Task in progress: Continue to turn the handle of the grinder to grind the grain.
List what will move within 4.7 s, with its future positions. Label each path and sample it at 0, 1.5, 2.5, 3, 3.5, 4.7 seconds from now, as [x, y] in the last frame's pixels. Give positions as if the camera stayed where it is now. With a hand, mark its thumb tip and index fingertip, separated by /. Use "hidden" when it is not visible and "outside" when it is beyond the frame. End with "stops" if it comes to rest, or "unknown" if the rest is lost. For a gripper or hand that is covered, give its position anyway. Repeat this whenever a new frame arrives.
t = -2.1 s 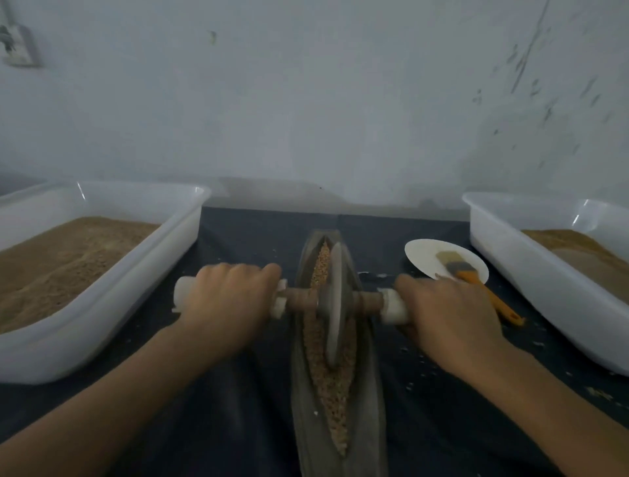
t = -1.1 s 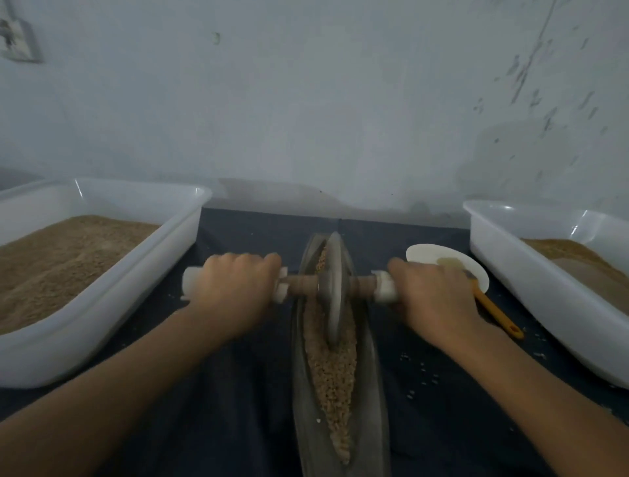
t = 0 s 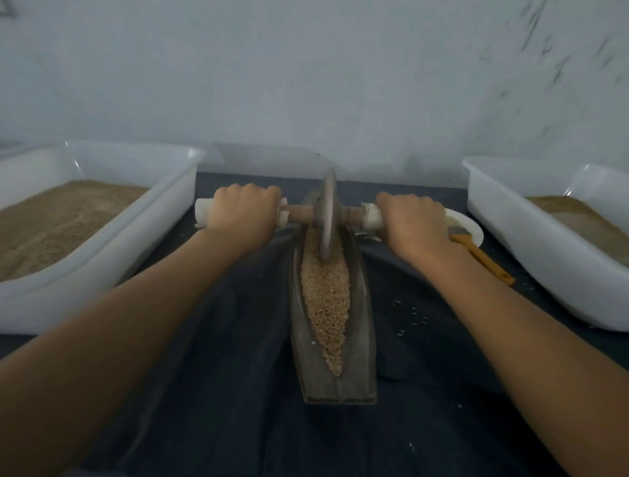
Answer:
metal grinding wheel with wooden axle handles: [327, 214] [332, 279] [326, 273] [339, 234] [332, 255] [327, 225]
left hand: [270, 216]/[268, 204] [266, 281]/[260, 263] [263, 275]/[256, 264] [278, 230]/[279, 217] [277, 251]/[275, 236] [273, 235]/[271, 221]
right hand: [383, 222]/[386, 210] [423, 321]/[421, 285] [409, 304]/[407, 275] [379, 252]/[387, 240] [379, 272]/[389, 256] [371, 232]/[378, 219]

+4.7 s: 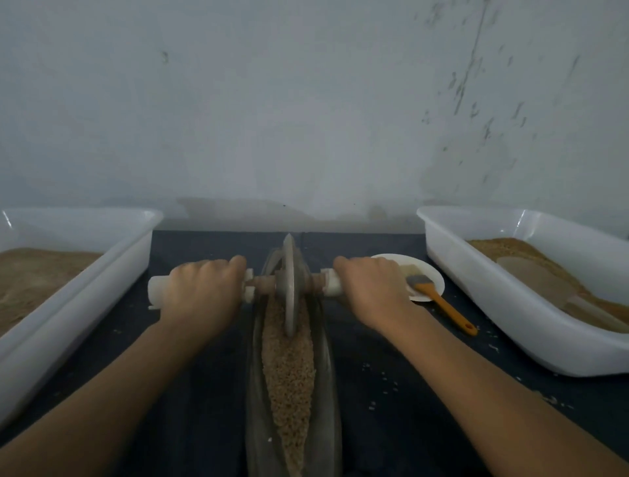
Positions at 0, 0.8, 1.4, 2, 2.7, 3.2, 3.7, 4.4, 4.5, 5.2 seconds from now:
metal grinding wheel with wooden axle handles: [290, 284] [288, 298] [297, 378] [291, 282] [286, 296] [291, 349] [290, 284] [295, 347] [294, 318] [288, 375]
left hand: [234, 298]/[230, 285] [233, 303]/[225, 296] [188, 461]/[198, 404] [236, 286]/[235, 275] [232, 306]/[224, 298] [239, 356]/[228, 344] [237, 292]/[232, 281] [231, 362]/[223, 341] [238, 318]/[232, 306] [202, 435]/[191, 388]
right hand: [336, 287]/[342, 275] [333, 302]/[342, 288] [391, 410]/[380, 374] [333, 286]/[340, 272] [333, 295]/[337, 280] [362, 384]/[361, 345] [336, 291]/[342, 276] [355, 377]/[357, 342] [342, 329]/[352, 312] [408, 392]/[387, 362]

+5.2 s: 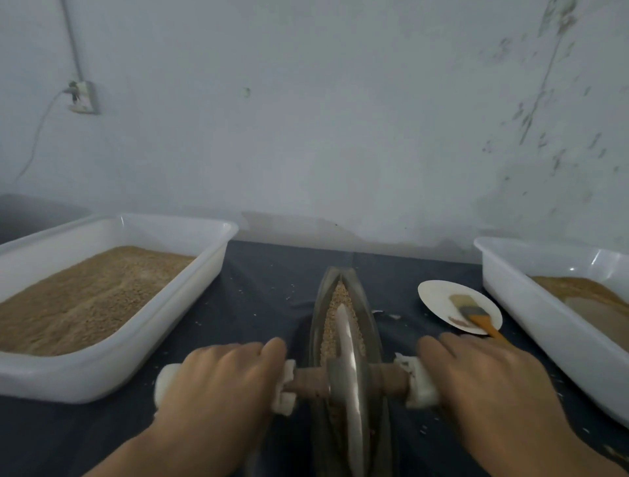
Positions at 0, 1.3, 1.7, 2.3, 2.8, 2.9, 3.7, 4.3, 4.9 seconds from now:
metal grinding wheel with wooden axle handles: [350, 382] [338, 306] [352, 354] [355, 301] [357, 389] [352, 380] [356, 387] [345, 308] [345, 325]
left hand: [273, 421]/[273, 377] [299, 312]/[291, 301] [299, 358]/[294, 340] [308, 296]/[305, 283] [300, 428]/[302, 375] [305, 377]/[298, 361] [281, 415]/[281, 382] [297, 310]/[297, 299] [298, 326]/[296, 312]
right hand: [463, 419]/[445, 384] [389, 309]/[393, 295] [407, 382]/[405, 350] [379, 315]/[394, 305] [448, 458]/[439, 403] [439, 439]/[432, 393] [444, 454]/[439, 404] [389, 319]/[396, 305] [398, 338]/[400, 321]

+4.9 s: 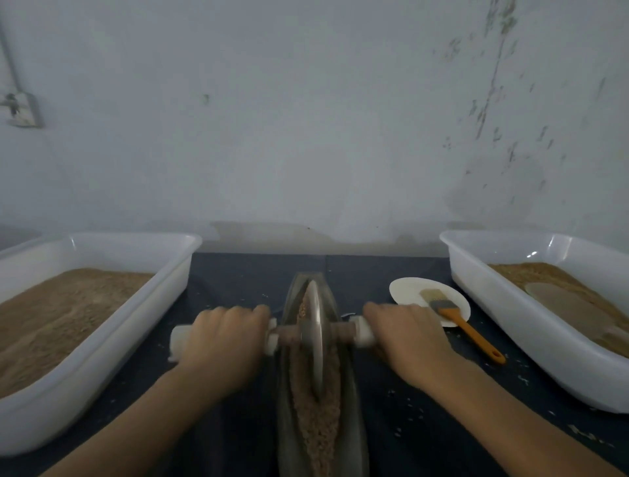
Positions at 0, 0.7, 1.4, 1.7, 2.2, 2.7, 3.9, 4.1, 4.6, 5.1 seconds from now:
metal grinding wheel with wooden axle handles: [316, 333] [325, 389] [319, 351] [321, 369] [308, 320] [314, 336] [315, 301] [317, 337] [312, 335] [318, 358]
left hand: [266, 339]/[262, 325] [261, 393]/[249, 378] [273, 360]/[272, 341] [266, 379]/[262, 357] [270, 327]/[264, 318] [267, 334]/[264, 324] [276, 306]/[268, 294] [274, 352]/[270, 333] [264, 341]/[258, 328] [268, 371]/[262, 352]
right hand: [370, 340]/[370, 323] [393, 427]/[389, 382] [382, 386]/[377, 353] [399, 413]/[392, 375] [366, 316]/[363, 306] [367, 341]/[370, 327] [358, 307]/[362, 294] [367, 349]/[368, 329] [366, 338]/[367, 322] [389, 390]/[384, 357]

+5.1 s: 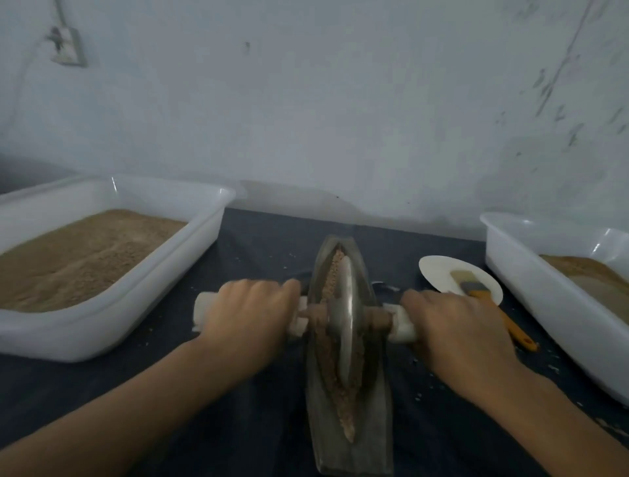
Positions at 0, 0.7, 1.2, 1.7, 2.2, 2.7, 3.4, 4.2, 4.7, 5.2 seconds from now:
metal grinding wheel with wooden axle handles: [347, 318] [346, 258] [361, 358] [347, 261] [356, 342] [343, 273] [346, 267] [343, 304] [349, 299] [350, 281]
left hand: [296, 323]/[294, 304] [306, 266]/[298, 248] [290, 353]/[286, 334] [303, 265]/[300, 250] [293, 346]/[294, 319] [300, 277]/[296, 264] [303, 267]/[299, 255] [293, 304]/[291, 290] [295, 297]/[296, 282] [304, 275]/[301, 263]
right hand: [414, 358]/[414, 325] [384, 266]/[390, 254] [454, 403]/[454, 368] [386, 272]/[391, 261] [429, 398]/[427, 357] [390, 278]/[393, 266] [382, 278]/[392, 266] [397, 317]/[404, 301] [397, 321]/[402, 303] [390, 298]/[400, 285]

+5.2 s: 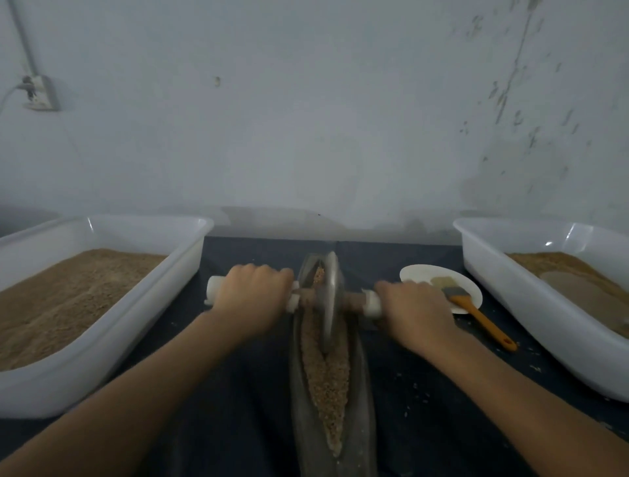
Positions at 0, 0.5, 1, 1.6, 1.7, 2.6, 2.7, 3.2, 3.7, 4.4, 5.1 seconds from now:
metal grinding wheel with wooden axle handles: [330, 300] [332, 355] [329, 293] [327, 367] [325, 350] [334, 369] [330, 338] [330, 321] [322, 296] [332, 356] [337, 353]
left hand: [285, 299]/[280, 287] [266, 365]/[262, 346] [281, 290]/[272, 287] [261, 377]/[247, 370] [265, 360]/[254, 353] [263, 369]/[249, 358] [267, 343]/[260, 333] [274, 323]/[265, 314] [276, 301]/[267, 295] [248, 382]/[246, 356] [254, 382]/[255, 348]
right hand: [372, 313]/[380, 300] [422, 408]/[418, 365] [372, 301]/[379, 293] [443, 429]/[425, 374] [408, 389]/[400, 350] [421, 415]/[418, 372] [393, 365]/[399, 341] [386, 342]/[390, 324] [377, 301]/[380, 287] [423, 393]/[423, 363] [424, 401]/[422, 363]

